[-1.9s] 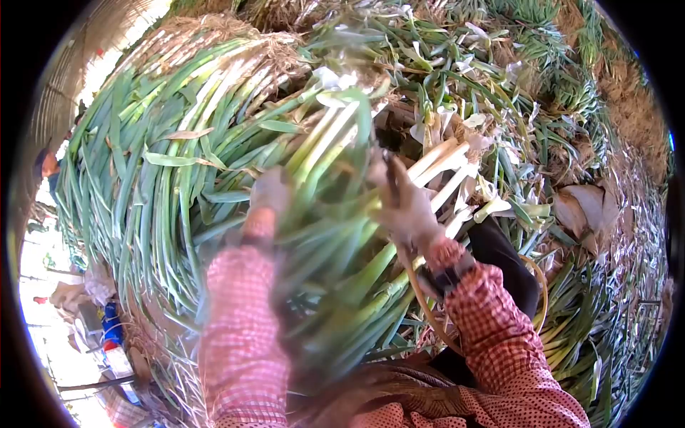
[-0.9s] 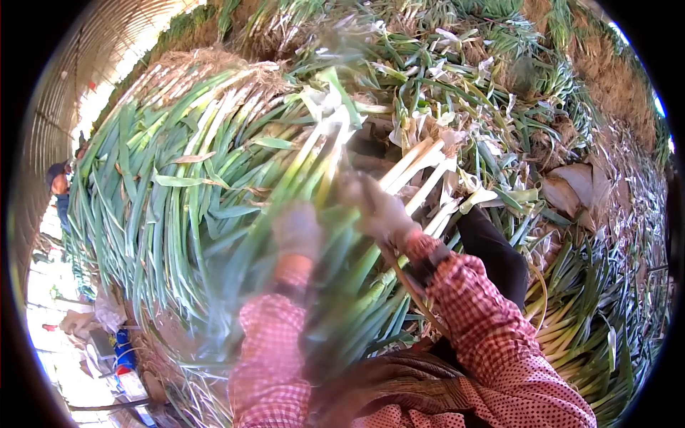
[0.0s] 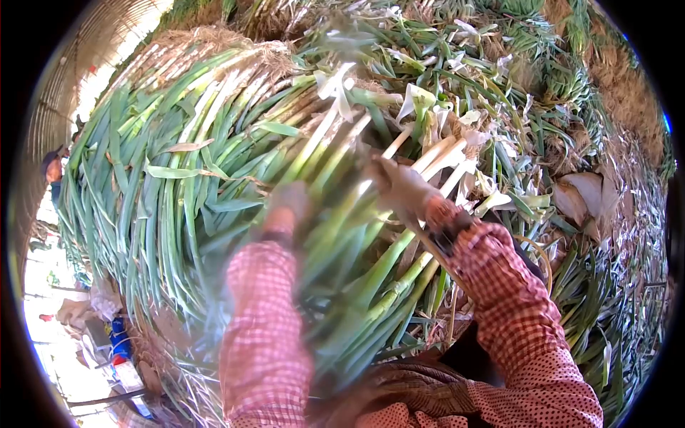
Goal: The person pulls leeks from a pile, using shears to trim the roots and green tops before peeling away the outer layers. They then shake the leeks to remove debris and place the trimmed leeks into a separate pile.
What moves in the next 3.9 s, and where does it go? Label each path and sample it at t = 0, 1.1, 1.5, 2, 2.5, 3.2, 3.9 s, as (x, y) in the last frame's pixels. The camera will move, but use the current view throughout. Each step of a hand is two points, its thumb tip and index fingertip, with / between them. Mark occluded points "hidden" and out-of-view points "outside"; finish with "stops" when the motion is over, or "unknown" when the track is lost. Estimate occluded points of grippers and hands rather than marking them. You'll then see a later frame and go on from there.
hand tool with hose: (377, 171) (374, 186) (388, 236) (379, 184) (379, 154) (367, 147) (352, 177)
bunch of leeks: (308, 187) (309, 195) (312, 195) (308, 193) (310, 193) (299, 184) (289, 200)
left hand: (314, 200)/(303, 191) (311, 213)/(306, 198) (319, 205)/(306, 201) (317, 207)/(315, 204) (323, 215)/(317, 204) (300, 189)/(293, 178) (301, 219)/(288, 212)
right hand: (379, 196)/(377, 170) (371, 213)/(380, 178) (391, 266)/(385, 213) (383, 216)/(382, 177) (375, 176)/(384, 149) (365, 174)/(372, 138) (357, 209)/(362, 175)

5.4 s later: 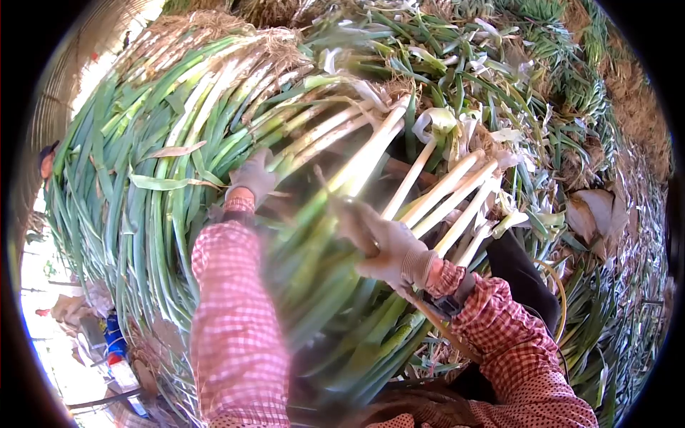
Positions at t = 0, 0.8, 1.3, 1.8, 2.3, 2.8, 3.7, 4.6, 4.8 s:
hand tool with hose: (351, 219) (377, 183) (402, 171) (331, 223) (300, 265) (290, 269) (366, 189) (359, 168) (369, 170)
bunch of leeks: (316, 209) (295, 219) (294, 231) (280, 227) (277, 230) (267, 234) (280, 231) (292, 223) (292, 223)
left hand: (277, 175)/(268, 157) (285, 208)/(277, 189) (296, 237)/(287, 220) (248, 216)/(241, 205) (254, 217)/(238, 205) (245, 220)/(238, 207) (249, 222)/(240, 207) (239, 133)/(242, 130) (207, 31)/(193, 20)
right hand: (363, 262)/(358, 205) (368, 216)/(386, 178) (382, 210)/(404, 159) (352, 254)/(327, 208) (315, 298)/(308, 242) (310, 305)/(303, 254) (374, 226)/(375, 184) (376, 206)/(355, 169) (384, 208)/(366, 166)

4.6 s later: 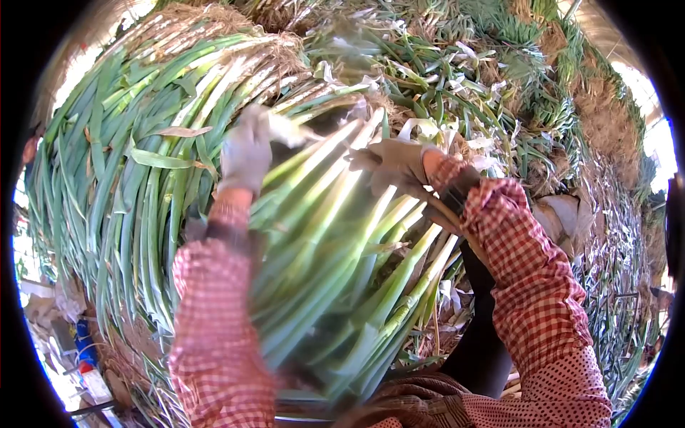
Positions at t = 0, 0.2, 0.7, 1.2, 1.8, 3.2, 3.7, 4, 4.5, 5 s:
hand tool with hose: (366, 158) (372, 162) (372, 158) (366, 157) (377, 192) (363, 164) (474, 223) (480, 241) (488, 257) (488, 248)
bunch of leeks: (298, 209) (298, 209) (306, 195) (300, 195) (299, 197) (302, 193) (358, 225) (391, 242) (465, 256) (432, 242)
left hand: (265, 115)/(263, 116) (254, 17)/(238, 4) (282, 185)/(274, 173) (280, 176)/(268, 171) (279, 179)/(263, 176) (283, 181)/(266, 180) (338, 220)/(308, 206) (351, 227)/(322, 210) (467, 249)/(459, 237) (453, 269)/(452, 239)
right hand: (382, 190)/(360, 161) (386, 194)/(368, 160) (374, 183)/(366, 157) (368, 183)/(361, 161) (386, 215)/(386, 180) (367, 191)/(371, 164) (459, 248)/(476, 209) (468, 262)/(485, 229) (482, 274)/(485, 252) (484, 264)/(487, 248)

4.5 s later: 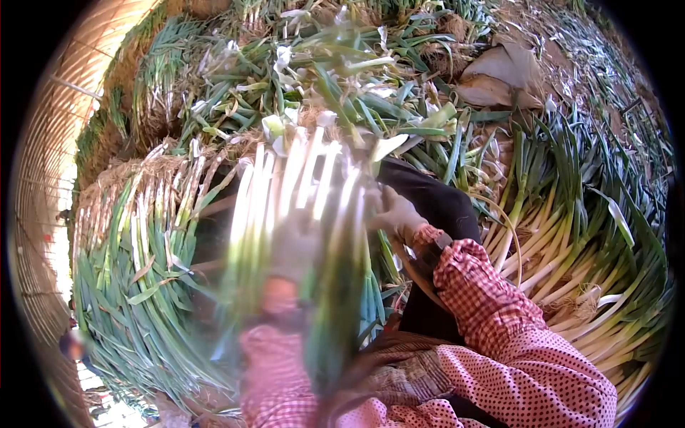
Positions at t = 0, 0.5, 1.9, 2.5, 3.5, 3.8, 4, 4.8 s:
bunch of leeks: (284, 246) (299, 234) (298, 245) (290, 243) (286, 243) (286, 244) (300, 240) (298, 241)
thin single leek: hidden hidden hidden hidden hidden (323, 230) (312, 215) (312, 257)
left hand: (315, 224)/(307, 217) (365, 226)/(337, 205) (298, 256)/(274, 209) (300, 242)/(275, 198) (317, 203)/(311, 208) (303, 203)/(295, 203) (276, 185)/(267, 185) (268, 252)/(244, 241)
right hand: (369, 225)/(378, 193) (371, 211)/(383, 185) (349, 203)/(365, 197) (327, 244)/(321, 241) (333, 215)/(318, 223) (334, 213)/(318, 220) (347, 209)/(328, 230) (324, 212)/(322, 219)

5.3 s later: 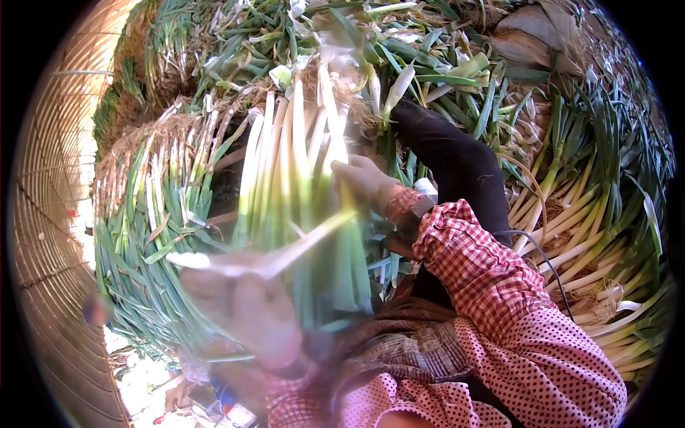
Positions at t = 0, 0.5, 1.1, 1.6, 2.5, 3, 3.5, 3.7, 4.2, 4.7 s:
bunch of leeks: (303, 198) (298, 196) (285, 214) (293, 205) (276, 193) (266, 188) (162, 239) (228, 299) (297, 337) (316, 319)
thin single leek: (310, 238) (300, 293) (269, 327) (277, 402) (240, 64) stops
loose green leek leaves: hidden hidden hidden hidden hidden hidden hidden hidden (438, 207) (301, 96)
left hand: (237, 269)/(209, 268) (185, 387)/(177, 384) outside outside (240, 155)/(253, 162) (243, 150)/(269, 156) (160, 229)/(165, 195) (221, 290)/(209, 256) (284, 354)/(277, 336) (301, 351)/(299, 332)
right hand: (331, 164)/(331, 172) (331, 160)/(330, 168) (324, 137)/(321, 145) (336, 156)/(343, 147) (291, 178)/(293, 184) (261, 183)/(274, 177) (189, 344)/(165, 279) (243, 385)/(203, 334) (318, 225)/(274, 236) (304, 126)/(313, 119)

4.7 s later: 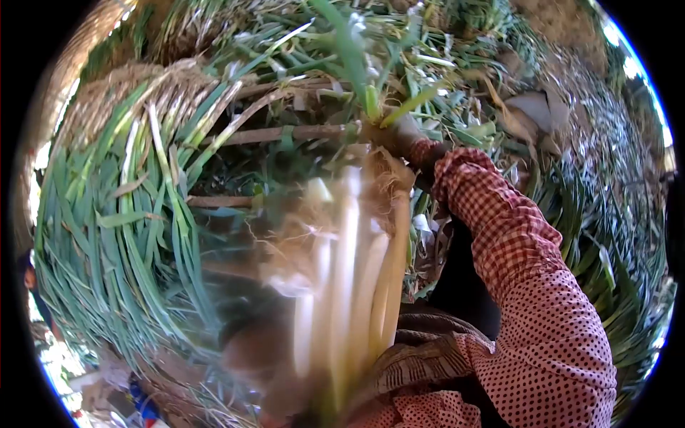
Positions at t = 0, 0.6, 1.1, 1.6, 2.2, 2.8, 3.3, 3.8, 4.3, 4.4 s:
bunch of leeks: (342, 332) (328, 318) (370, 334) (370, 325) (372, 319) (352, 312) (352, 330) (364, 302) (353, 319) (347, 316)
left hand: (325, 369)/(314, 348) (314, 352)/(298, 329) (350, 370)/(331, 350) (359, 362)/(338, 343) (356, 366)/(334, 337) (335, 360)/(307, 336) (340, 357)/(320, 338) (345, 358)/(324, 334) (334, 368)/(317, 341) (328, 371)/(312, 346)
right hand: (365, 130)/(371, 127) (288, 155)/(279, 136) (335, 115)/(335, 99) (352, 254)/(358, 243) (386, 207)/(392, 195) (335, 31)/(345, 10) (334, 261)/(343, 248) (334, 207)/(350, 204) (362, 181)/(365, 169) (372, 185)/(374, 174)

